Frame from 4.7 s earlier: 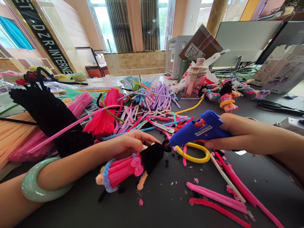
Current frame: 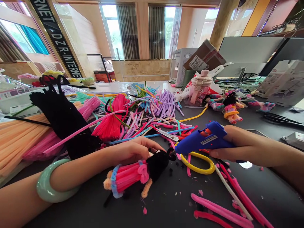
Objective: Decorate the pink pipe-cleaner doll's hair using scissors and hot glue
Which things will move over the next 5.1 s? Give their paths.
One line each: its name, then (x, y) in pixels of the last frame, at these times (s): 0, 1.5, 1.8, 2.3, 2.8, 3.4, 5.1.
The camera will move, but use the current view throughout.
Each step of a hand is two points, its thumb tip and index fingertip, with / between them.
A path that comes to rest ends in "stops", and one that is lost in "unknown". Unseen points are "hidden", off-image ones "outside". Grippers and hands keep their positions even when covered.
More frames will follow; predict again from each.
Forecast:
blue hot glue gun: (207, 138) (211, 133) (211, 133) (209, 138) (208, 140) (208, 140) hidden
right hand: (207, 155)/(224, 158) (209, 149)/(223, 156) (211, 151)/(224, 156) (207, 153)/(225, 157) (207, 157)/(224, 160) (208, 156)/(223, 160) unknown

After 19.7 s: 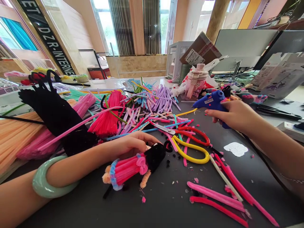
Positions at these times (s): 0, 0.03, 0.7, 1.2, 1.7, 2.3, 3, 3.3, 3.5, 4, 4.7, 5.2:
blue hot glue gun: (213, 103) (212, 102) (211, 107) (216, 111) (217, 112) stops
pink pipe-cleaner doll with black hair: (138, 165) (138, 165) (138, 164) (138, 164) (138, 165) (138, 164) (137, 164) (142, 154) (148, 149) (150, 146) (151, 146) (158, 137)
left hand: (148, 155)/(164, 149) (148, 155)/(164, 149) (149, 155)/(164, 148) (150, 155)/(164, 148) (150, 154)/(163, 147) (152, 152)/(164, 147) (147, 153)/(164, 144) (147, 143)/(156, 123) (149, 138)/(147, 114) (151, 138)/(144, 113) (152, 140)/(148, 118) (152, 150)/(159, 153)
right hand: (204, 112)/(213, 120) (203, 113)/(213, 121) (202, 114)/(211, 122) (207, 119)/(221, 130) unknown

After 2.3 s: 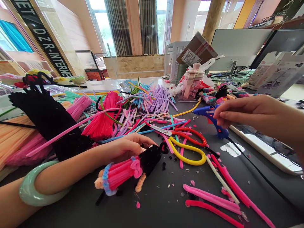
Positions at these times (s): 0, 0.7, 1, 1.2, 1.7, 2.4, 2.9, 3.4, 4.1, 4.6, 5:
pink pipe-cleaner doll with black hair: (133, 168) (132, 168) (136, 158) (143, 152) (145, 149) (145, 150) (152, 141) (150, 140) (148, 144) stops
left hand: (146, 156)/(160, 150) (142, 157)/(159, 146) (141, 146)/(151, 125) (143, 142)/(143, 115) (145, 141)/(139, 115) (146, 143)/(143, 120) (147, 153)/(152, 157) (156, 156)/(162, 167) (158, 169)/(169, 174) (159, 172)/(169, 175) (164, 172)/(175, 181)
right hand: (218, 117)/(214, 123) (204, 138)/(203, 138) (199, 141)/(200, 141) (197, 141)/(199, 142) (191, 142)/(192, 144) (189, 139)/(191, 141) (188, 140)/(190, 142) (184, 148)/(186, 148) (180, 158)/(178, 148) (180, 154)/(181, 149) (180, 155)/(183, 152)

